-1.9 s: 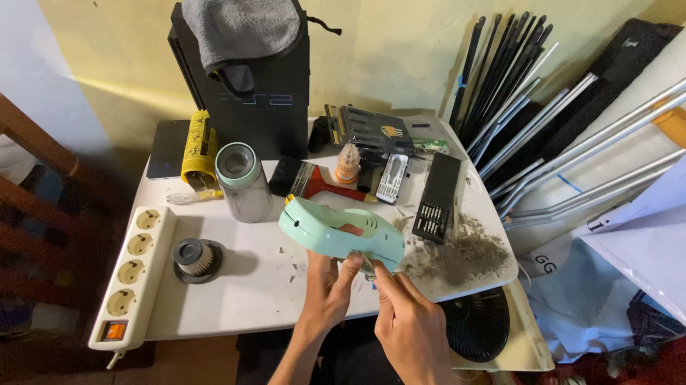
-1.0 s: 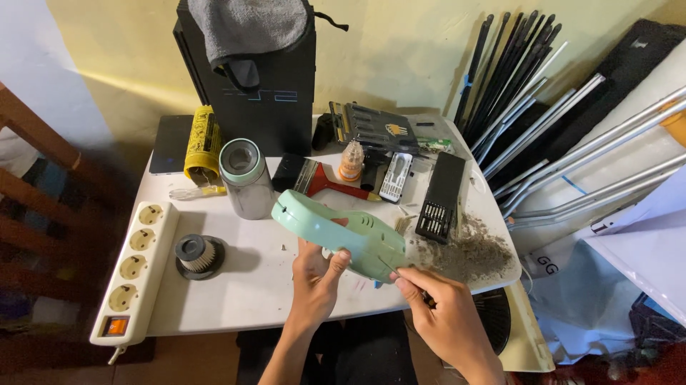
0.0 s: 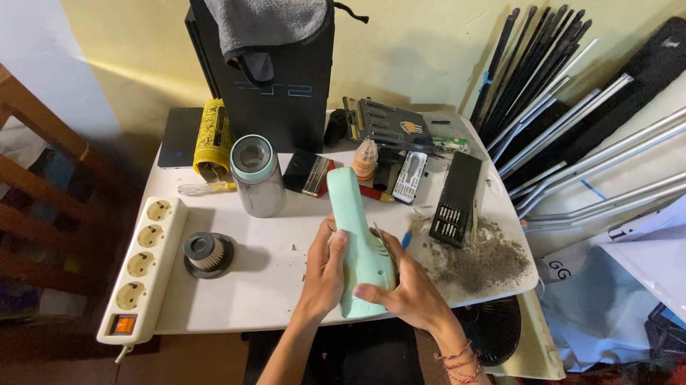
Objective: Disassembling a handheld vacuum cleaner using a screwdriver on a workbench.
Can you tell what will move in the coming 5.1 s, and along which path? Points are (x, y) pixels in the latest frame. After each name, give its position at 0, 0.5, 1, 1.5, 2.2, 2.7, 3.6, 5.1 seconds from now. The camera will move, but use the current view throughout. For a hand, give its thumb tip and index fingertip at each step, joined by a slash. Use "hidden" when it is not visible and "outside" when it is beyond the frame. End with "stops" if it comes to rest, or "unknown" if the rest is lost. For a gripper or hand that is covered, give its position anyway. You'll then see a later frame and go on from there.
mint green handheld vacuum body: (357, 246) (362, 245) (354, 239) (354, 271) (351, 274) (332, 284) (331, 258) (362, 270)
long yellow and black screwdriver: (388, 257) (395, 261) (405, 260) (416, 250) (417, 240) (467, 252) (394, 294) (413, 339)
short yellow and black screwdriver: hidden hidden hidden (404, 219) (401, 222) (472, 209) (372, 245) hidden
left hand: (341, 232)/(354, 218) (371, 274)/(362, 220) (348, 248)/(349, 217) (337, 248)/(367, 241) (339, 250)/(375, 257) (320, 258)/(337, 266) (304, 241)/(339, 243) (377, 299)/(347, 229)
right hand: (358, 292)/(373, 233) (367, 290)/(369, 246) (373, 279)/(377, 240) (399, 222)/(394, 213) (393, 225)/(392, 215) (488, 200)/(480, 205) (374, 267)/(365, 239) (380, 309)/(368, 286)

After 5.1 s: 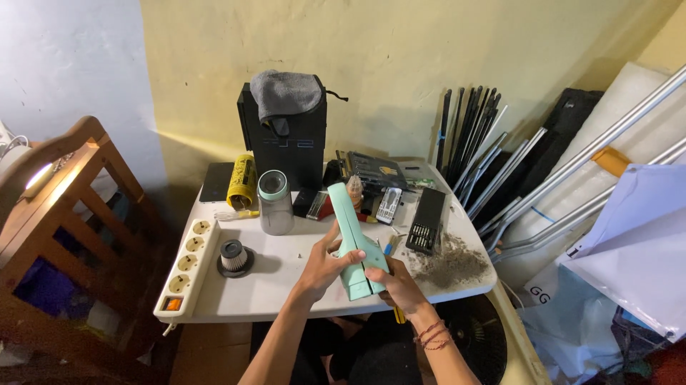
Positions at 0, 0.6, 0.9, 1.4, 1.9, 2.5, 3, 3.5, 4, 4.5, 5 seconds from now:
mint green handheld vacuum body: (356, 244) (361, 237) (360, 236) (358, 244) (362, 239) (358, 232) (346, 240) (346, 238) (352, 229) (357, 235) (359, 234)
long yellow and black screwdriver: (396, 297) (402, 295) (406, 290) (395, 292) (399, 289) (403, 280) (403, 243) hidden hidden hidden hidden
left hand: (365, 256)/(345, 217) (370, 253)/(345, 213) (366, 257)/(343, 209) (359, 264)/(348, 219) (367, 259)/(348, 212) (361, 247)/(344, 213) (343, 251)/(351, 237) (342, 242)/(347, 233) (361, 272)/(340, 216) (356, 274)/(345, 224) (360, 277)/(347, 223)
right hand: (369, 270)/(362, 263) (375, 262)/(366, 260) (373, 267)/(367, 263) (366, 273)/(357, 265) (372, 267)/(364, 259) (372, 260)/(365, 248) (372, 243)/(371, 230) (355, 284)/(353, 221) (363, 274)/(360, 219) (375, 273)/(369, 222) (378, 275)/(368, 221)

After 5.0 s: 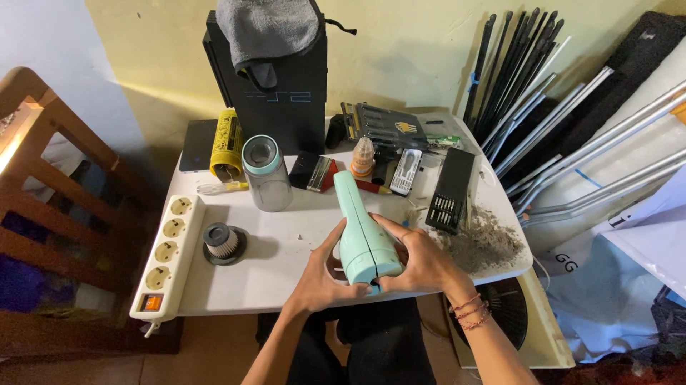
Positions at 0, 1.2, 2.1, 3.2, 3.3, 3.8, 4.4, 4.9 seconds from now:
mint green handheld vacuum body: (362, 233) (357, 232) (367, 237) (375, 226) (374, 225) (372, 233) stops
long yellow and black screwdriver: hidden hidden hidden (416, 246) (416, 246) (413, 263) stops
left hand: (364, 290)/(347, 217) (374, 285)/(341, 213) (367, 286)/(360, 220) (369, 273)/(343, 218) (370, 271)/(345, 215) (357, 271)/(353, 215) (367, 267)/(360, 214) (361, 258)/(356, 213)
right hand: (386, 284)/(373, 213) (375, 290)/(362, 213) (378, 288)/(379, 222) (385, 276)/(388, 208) (383, 271)/(389, 208) (385, 270)/(387, 209) (391, 258)/(387, 210) (393, 247)/(387, 211)

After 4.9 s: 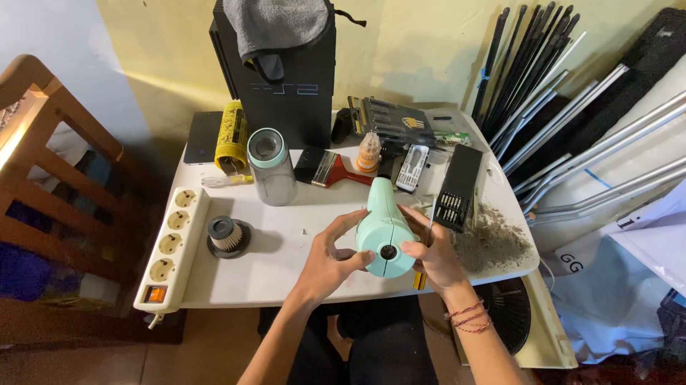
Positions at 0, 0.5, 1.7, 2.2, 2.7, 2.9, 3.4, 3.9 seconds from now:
mint green handheld vacuum body: (384, 230) (371, 236) (348, 221) (352, 220) (356, 220) (358, 226) (367, 236) (368, 239)
long yellow and black screwdriver: (421, 265) (415, 246) (408, 242) (411, 237) (417, 240) (419, 241) (426, 244) (430, 243)
left hand: (372, 255)/(367, 210) (372, 254)/(363, 213) (363, 247)/(352, 217) (373, 245)/(351, 204) (386, 237)/(351, 201) (389, 253)/(362, 211) (393, 267)/(365, 218) (393, 268)/(368, 223)
right hand: (404, 245)/(397, 209) (384, 279)/(384, 209) (370, 254)/(373, 215) (378, 272)/(383, 220) (392, 255)/(394, 211) (397, 267)/(394, 218) (405, 279)/(392, 221) (409, 281)/(392, 223)

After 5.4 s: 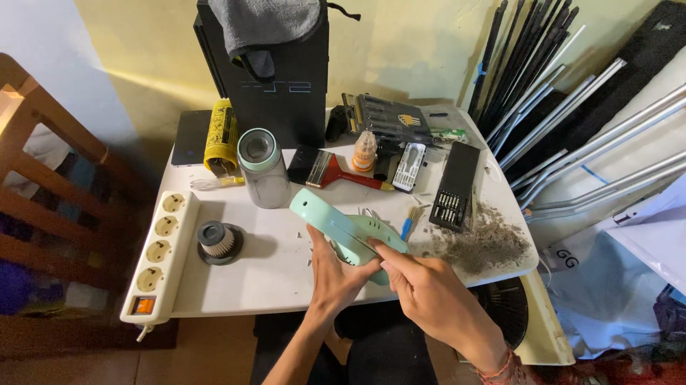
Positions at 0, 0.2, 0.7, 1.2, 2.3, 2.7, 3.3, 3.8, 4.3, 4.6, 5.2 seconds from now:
mint green handheld vacuum body: (348, 233) (348, 233) (349, 232) (348, 231) (345, 232) (353, 243) (362, 255) (354, 247) (348, 239) (340, 225) (359, 258)
long yellow and black screwdriver: (384, 258) (383, 259) (390, 262) (385, 261) (383, 263) (391, 275) (391, 294) (387, 288) (383, 276) (386, 261) (403, 275)
left hand: (381, 255)/(335, 220) (382, 253)/(335, 219) (384, 260)/(334, 226) (379, 257)/(328, 226) (378, 259)/(327, 225) (382, 282)/(343, 222) (378, 304)/(365, 234) (382, 285)/(340, 223) (383, 272)/(329, 220) (382, 261)/(321, 224) (377, 299)/(340, 231)
right hand: (388, 269)/(373, 240) (388, 270)/(371, 242) (391, 268)/(383, 261) (383, 266)/(375, 257) (383, 264)/(374, 257) (393, 283)/(383, 281) (391, 301)/(388, 308) (385, 297)/(376, 287) (377, 281)/(374, 277) (379, 266)/(379, 266) (424, 277)/(404, 272)

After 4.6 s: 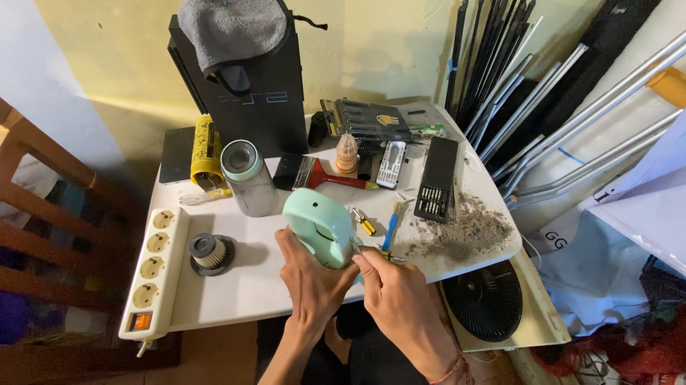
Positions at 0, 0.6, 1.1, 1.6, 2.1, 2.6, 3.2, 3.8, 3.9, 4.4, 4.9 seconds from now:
mint green handheld vacuum body: (319, 227) (341, 257) (376, 269) (378, 275) (373, 266) (362, 255) (367, 261) (365, 266) (368, 271) (364, 272) (361, 277)
long yellow and black screwdriver: (364, 257) (383, 268) (397, 278) (411, 286) (418, 287) (413, 270) (415, 274) (416, 276) (415, 277) stops
left hand: (363, 257)/(301, 226) (361, 294)/(321, 232) (351, 308)/(347, 240) (343, 316)/(346, 240) (340, 309)/(343, 234) (334, 294)/(338, 224) (332, 294)/(342, 222) (344, 299)/(342, 230) (338, 301)/(346, 234) (340, 301)/(343, 236) (339, 303)/(342, 240)
right hand: (357, 262)/(359, 262) (403, 269)/(385, 266) (407, 291)/(390, 272) (399, 300)/(376, 277) (402, 297)/(375, 270) (401, 286)/(399, 262) (403, 290)/(404, 257) (402, 288)/(407, 260) (402, 288)/(410, 251) (402, 286)/(418, 247) (397, 291)/(415, 256)

